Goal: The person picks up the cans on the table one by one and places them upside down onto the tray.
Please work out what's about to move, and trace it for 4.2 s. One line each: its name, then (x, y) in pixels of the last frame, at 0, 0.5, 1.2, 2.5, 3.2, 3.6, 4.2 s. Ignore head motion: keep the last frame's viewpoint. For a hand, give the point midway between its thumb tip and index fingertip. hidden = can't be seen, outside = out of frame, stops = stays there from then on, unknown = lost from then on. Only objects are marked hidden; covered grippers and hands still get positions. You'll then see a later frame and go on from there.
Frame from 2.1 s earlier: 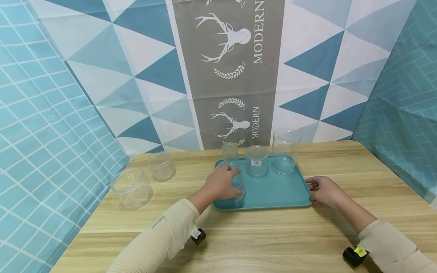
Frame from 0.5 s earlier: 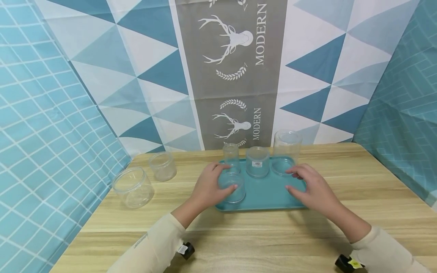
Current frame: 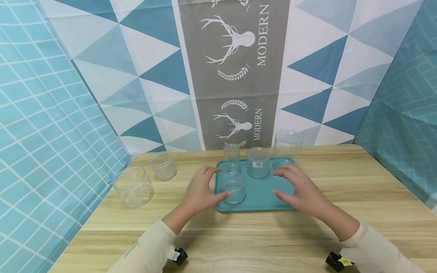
left hand: (222, 182) (210, 184) (196, 185) (162, 179) (148, 178) (142, 176) (138, 175)
right hand: (271, 185) (252, 189) (227, 195) (206, 208) (201, 213) (198, 213) (189, 215)

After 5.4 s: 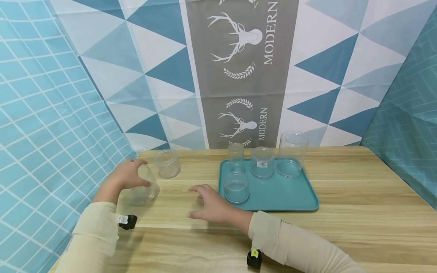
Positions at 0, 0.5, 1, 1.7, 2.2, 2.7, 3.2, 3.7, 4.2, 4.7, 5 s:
large clear plastic can: (141, 185) (147, 184) (157, 183) (171, 181) (180, 180) (187, 180) (190, 179) (193, 178) (205, 178) (222, 176) (233, 175)
left hand: (143, 174) (150, 174) (158, 173) (168, 171) (175, 171) (182, 174) (185, 173) (180, 171) (186, 177) (190, 174) (193, 177)
right hand: (183, 203) (183, 198) (185, 193) (192, 184) (200, 176) (202, 172) (201, 170) (206, 169) (218, 170) (237, 168) (247, 167)

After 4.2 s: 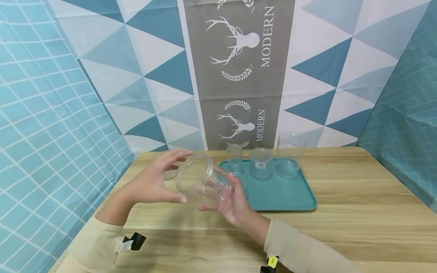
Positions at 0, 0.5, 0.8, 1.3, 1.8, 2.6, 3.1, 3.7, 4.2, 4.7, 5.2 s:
large clear plastic can: (204, 178) (221, 176) (231, 175) (247, 177) (265, 174) (278, 177) (281, 178) (280, 180) (275, 182) (270, 184) (269, 184)
left hand: (185, 177) (189, 175) (192, 178) (198, 181) (201, 183) (210, 190) (214, 194) stops
right hand: (217, 171) (236, 168) (246, 167) (259, 167) (278, 163) (292, 160) (288, 157) (278, 162) (268, 169) (258, 175) (253, 176)

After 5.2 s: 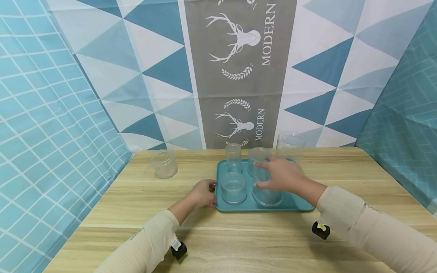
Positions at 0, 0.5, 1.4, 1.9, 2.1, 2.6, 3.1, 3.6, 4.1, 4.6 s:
left hand: (211, 193) (211, 193) (210, 191) (209, 189) (205, 188) (189, 182) (176, 175) (171, 168) (165, 160) (166, 157)
right hand: (252, 176) (251, 176) (249, 172) (242, 177) (236, 180) (221, 190) (210, 201) (201, 210) (198, 213) (193, 210)

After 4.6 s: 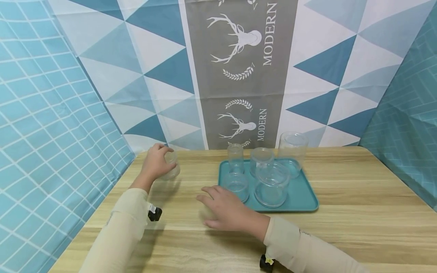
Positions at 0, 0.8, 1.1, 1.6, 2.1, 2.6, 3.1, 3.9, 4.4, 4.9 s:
medium clear plastic can: (167, 165) (167, 165) (167, 165) (166, 165) (168, 165) (169, 165) (171, 166) (177, 165) (181, 167) (194, 171)
left hand: (168, 158) (168, 156) (167, 155) (168, 155) (169, 156) (170, 158) (172, 159) (175, 157) (178, 160) (190, 163)
right hand: (195, 211) (190, 208) (187, 206) (186, 204) (186, 198) (186, 193) (187, 188) (192, 176) (198, 170) (201, 168)

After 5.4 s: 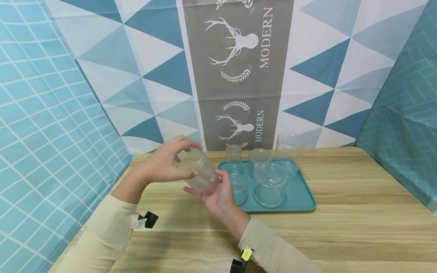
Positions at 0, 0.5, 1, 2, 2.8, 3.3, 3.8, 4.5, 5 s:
medium clear plastic can: (198, 169) (207, 163) (224, 158) (263, 160) (298, 161) (319, 168) (329, 172) (315, 181) (306, 185)
left hand: (195, 162) (199, 156) (200, 156) (207, 167) (208, 174) (211, 184) (212, 186) (215, 189) (214, 191)
right hand: (204, 168) (218, 161) (235, 157) (272, 153) (307, 153) (330, 160) (342, 160) (321, 170) (304, 177)

